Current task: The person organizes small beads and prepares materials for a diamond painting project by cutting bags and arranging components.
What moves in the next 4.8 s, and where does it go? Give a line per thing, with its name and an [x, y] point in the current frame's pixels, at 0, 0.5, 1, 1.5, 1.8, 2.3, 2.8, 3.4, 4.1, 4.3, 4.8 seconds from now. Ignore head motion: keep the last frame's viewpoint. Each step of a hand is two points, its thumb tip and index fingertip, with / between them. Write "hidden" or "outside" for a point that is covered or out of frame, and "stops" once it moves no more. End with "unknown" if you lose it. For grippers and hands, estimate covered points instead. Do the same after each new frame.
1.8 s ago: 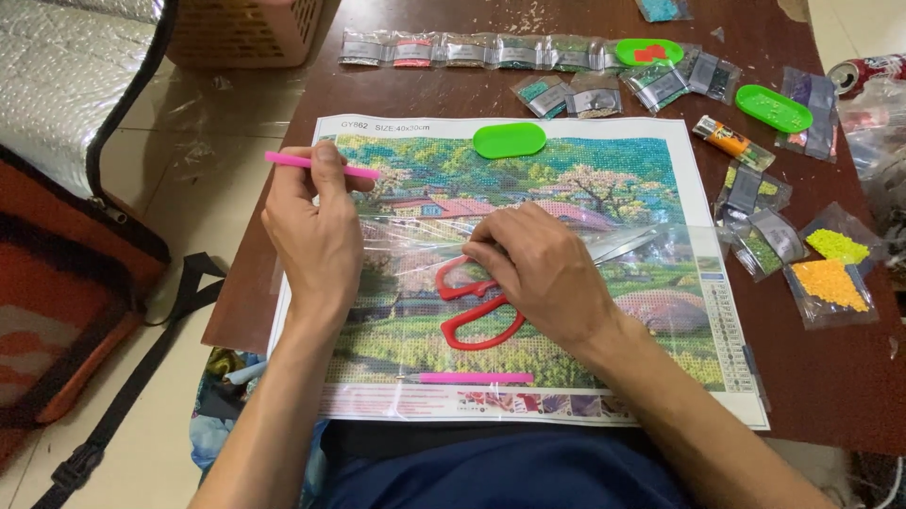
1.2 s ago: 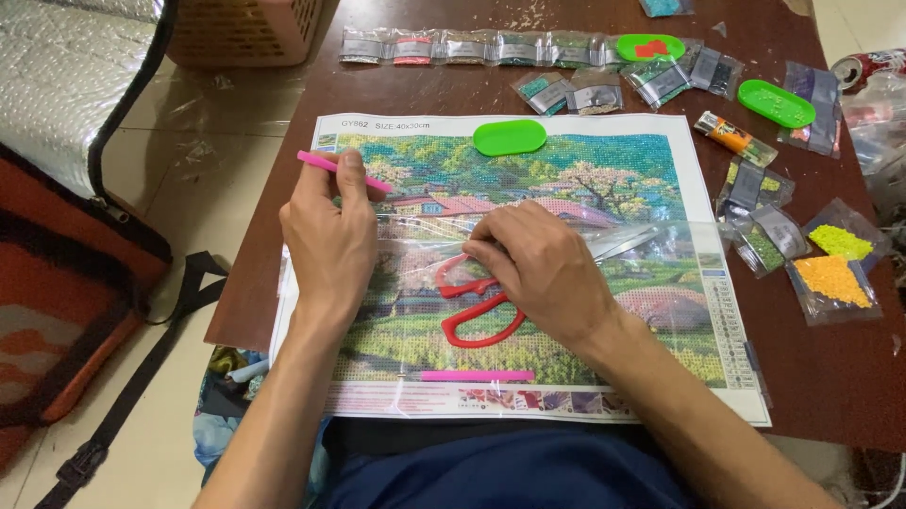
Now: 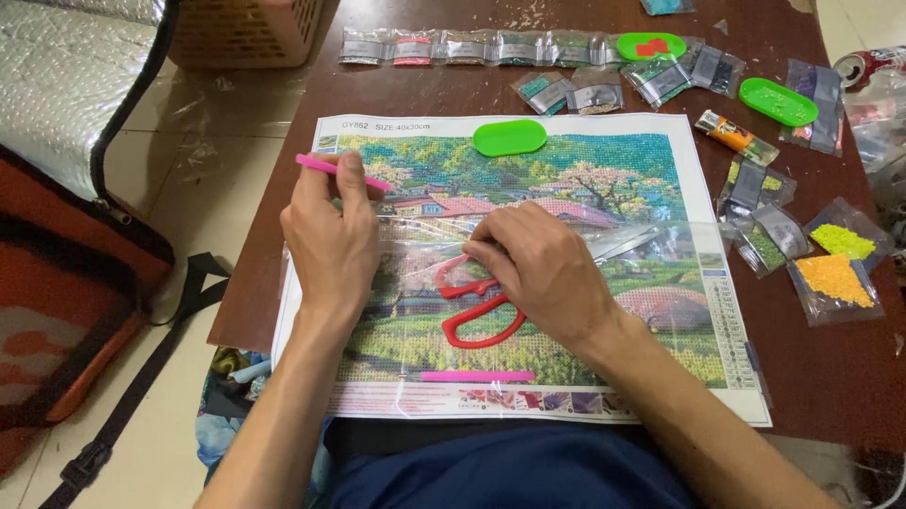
pink diamond painting pen: [344, 173] [352, 175] [353, 174] [341, 171] [341, 172] [273, 178] [178, 189] [303, 167] [380, 198] [424, 190] [476, 230]
left hand: [348, 149]/[367, 174] [361, 155]/[374, 180] [362, 156]/[374, 182] [343, 149]/[365, 175] [342, 148]/[363, 176] [260, 150]/[287, 167] [139, 183]/[179, 181] [307, 171]/[307, 193] [392, 235]/[372, 218] [440, 206]/[419, 207] [492, 247]/[468, 246]
right hand: [466, 243]/[478, 248] [467, 244]/[477, 248] [468, 245]/[478, 248] [471, 247]/[478, 249] [480, 248]/[485, 252] [491, 252]/[502, 253] [481, 261]/[499, 248] [484, 263]/[503, 253] [511, 252]/[519, 247] [513, 250]/[521, 243] [523, 240]/[528, 237]

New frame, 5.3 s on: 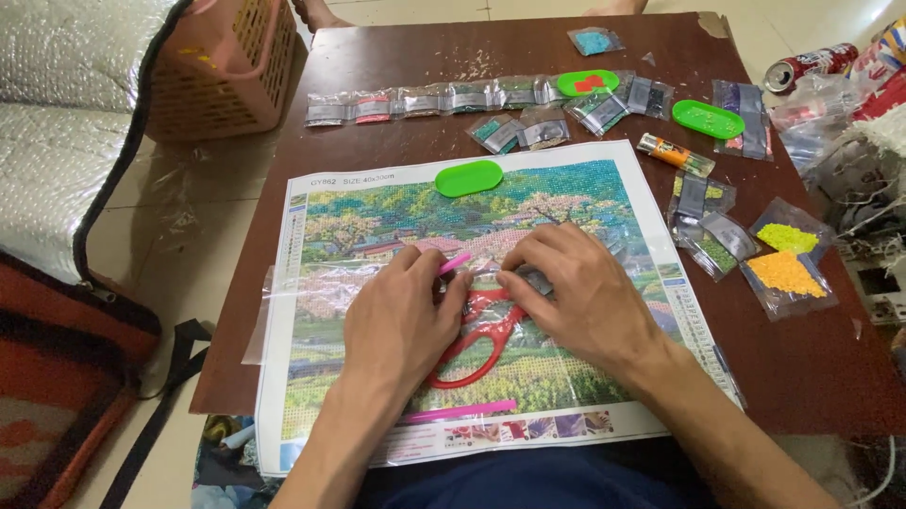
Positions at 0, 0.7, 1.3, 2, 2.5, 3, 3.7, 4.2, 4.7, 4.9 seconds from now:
pink diamond painting pen: [444, 269] [442, 267] [433, 245] [424, 247] [422, 253] [423, 227] [410, 242] [353, 288] [350, 288] [352, 272]
small packet of dark teal beads: [597, 112] [597, 112] [597, 112] [597, 112] [595, 116] [579, 100] [462, 180] [454, 183] stops
left hand: [464, 282]/[442, 281] [461, 278]/[440, 279] [448, 244]/[432, 260] [440, 247]/[425, 256] [438, 253]/[425, 271] [442, 233]/[424, 255] [416, 247]/[400, 242] [374, 281]/[325, 268] [373, 295]/[340, 292] [375, 282]/[340, 273]
right hand: [501, 274]/[508, 272] [540, 225]/[564, 185] [600, 115]/[610, 81] [609, 114]/[615, 81] [628, 96]/[619, 94] [620, 74]/[619, 73] [510, 156]/[503, 157] [508, 158]/[503, 159] [509, 158]/[502, 151] [506, 160]/[499, 152]

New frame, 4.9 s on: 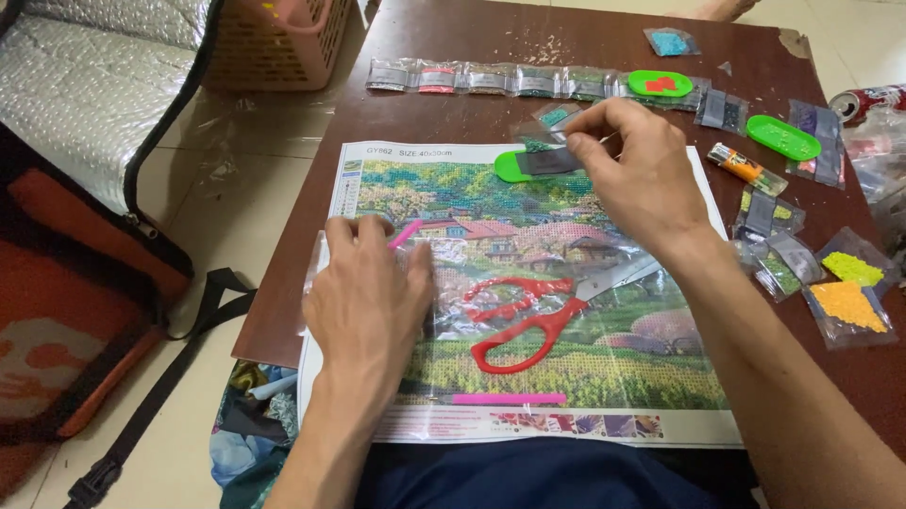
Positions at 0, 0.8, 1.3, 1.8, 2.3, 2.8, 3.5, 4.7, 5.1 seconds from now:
pink diamond painting pen: [398, 240] [436, 160] [434, 179] [428, 180] [428, 156] [444, 154] [447, 156] stops
green oval bead tray: [527, 165] [527, 165] [527, 165] [531, 165] [526, 168] [516, 178] [510, 183] stops
small packet of dark teal beads: [548, 154] [505, 148] [498, 161] [492, 161] [486, 151] [491, 159] stops
left hand: [421, 254]/[385, 241] [496, 164]/[484, 157] [491, 179]/[481, 175] [485, 175]/[476, 170] [472, 163]/[468, 155] [475, 162]/[475, 153] stops
right hand: [576, 145]/[568, 136] [576, 133]/[557, 117] [562, 175]/[542, 128] [551, 187]/[539, 141] [546, 185]/[536, 137] [539, 195]/[525, 143] [537, 201]/[521, 142] stops

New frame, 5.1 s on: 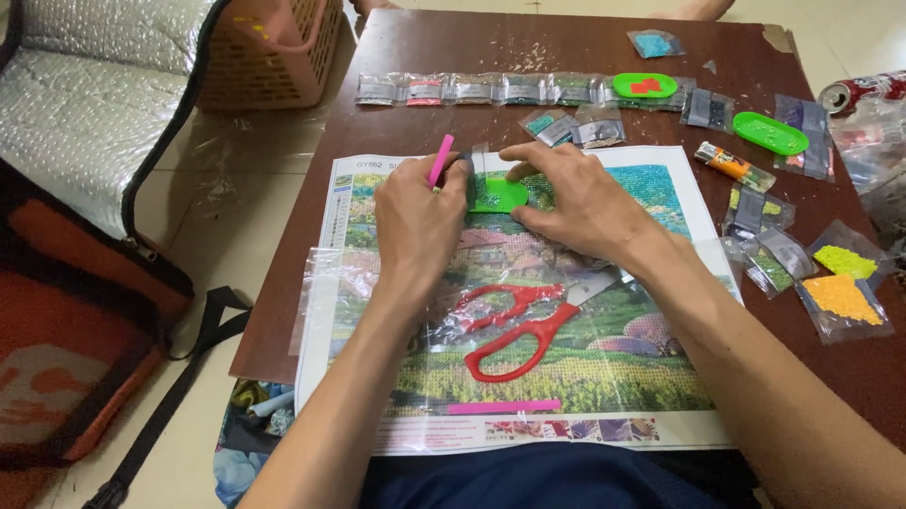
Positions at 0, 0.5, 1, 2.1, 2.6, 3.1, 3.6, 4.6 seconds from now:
pink diamond painting pen: [437, 168] [439, 170] [411, 178] [444, 182] [422, 206] [379, 232] [308, 233] [267, 249]
small packet of dark teal beads: [476, 174] [474, 176] [460, 177] [497, 168] [619, 115] [618, 125] [616, 136] [616, 136]
left hand: [458, 170]/[458, 164] [458, 170]/[458, 165] [442, 177]/[444, 170] [475, 190]/[477, 184] [439, 195]/[429, 191] [386, 226]/[373, 217] [354, 232]/[302, 227] [297, 220]/[276, 260]
right hand: [520, 214]/[506, 155] [522, 213]/[506, 154] [524, 212]/[507, 156] [523, 154]/[514, 153] [660, 97]/[655, 103] [655, 107]/[653, 110] [628, 194]/[651, 164] [904, 265]/[879, 300]

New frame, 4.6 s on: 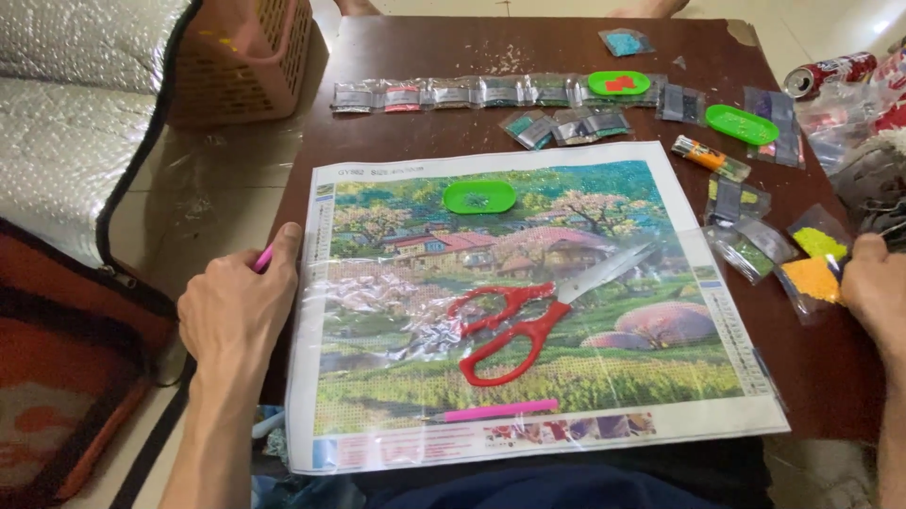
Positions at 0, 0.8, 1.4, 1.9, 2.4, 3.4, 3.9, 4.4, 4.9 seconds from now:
pink diamond painting pen: [262, 262] [267, 248] [232, 218] [287, 215] [256, 194] [305, 150] [357, 176] [370, 182] [373, 182]
green oval bead tray: [478, 197] [478, 197] [478, 197] [478, 197] [481, 206] [438, 199] stops
clear plastic cover film: [495, 290] [495, 290] [495, 290] [461, 288] [468, 286] [480, 280] [490, 282] stops
left hand: [291, 231]/[270, 272] [298, 222]/[270, 277] [265, 197]/[230, 242] [298, 211]/[307, 218] [265, 178]/[324, 218] [339, 147]/[337, 146] [370, 171]/[378, 185] [383, 178]/[388, 194] [386, 179]/[390, 195]
right hand: [877, 241]/[856, 276] [876, 266]/[876, 311] [651, 223]/[670, 184] [466, 279]/[482, 216] [466, 225]/[463, 181] [424, 214]/[423, 161] stops

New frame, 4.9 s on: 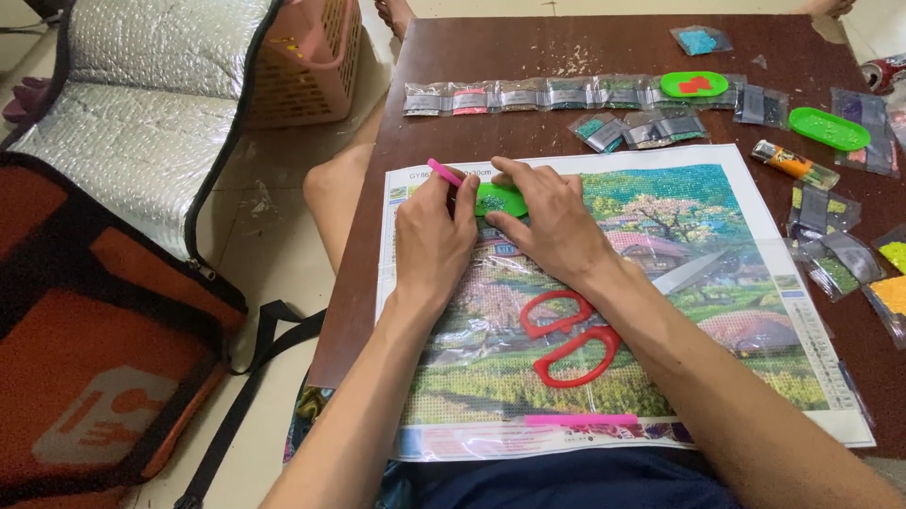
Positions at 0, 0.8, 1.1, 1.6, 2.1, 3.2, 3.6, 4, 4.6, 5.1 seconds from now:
pink diamond painting pen: [453, 180] [402, 164] [419, 137] [440, 149] [446, 156] [453, 158] [453, 159] [448, 156] [448, 157] [464, 163]
green oval bead tray: [498, 201] [495, 201] [495, 203] [521, 176] [530, 179] [532, 180] [531, 181] [532, 181] [527, 181] [511, 189]
left hand: [468, 176]/[467, 192] [420, 154]/[427, 164] [438, 136]/[439, 144] [460, 153]/[454, 159] [467, 158]/[461, 167] [471, 160]/[467, 167] [471, 160]/[467, 168] [469, 157]/[463, 164] [471, 157]/[463, 163] [489, 167]/[479, 171]
right hand: [492, 213]/[493, 158] [490, 214]/[493, 160] [491, 216]/[494, 162] [513, 184]/[535, 140] [520, 184]/[547, 143] [523, 184]/[550, 142] [523, 185]/[548, 143] [524, 185]/[549, 143] [521, 187]/[541, 144] [499, 201]/[520, 146]

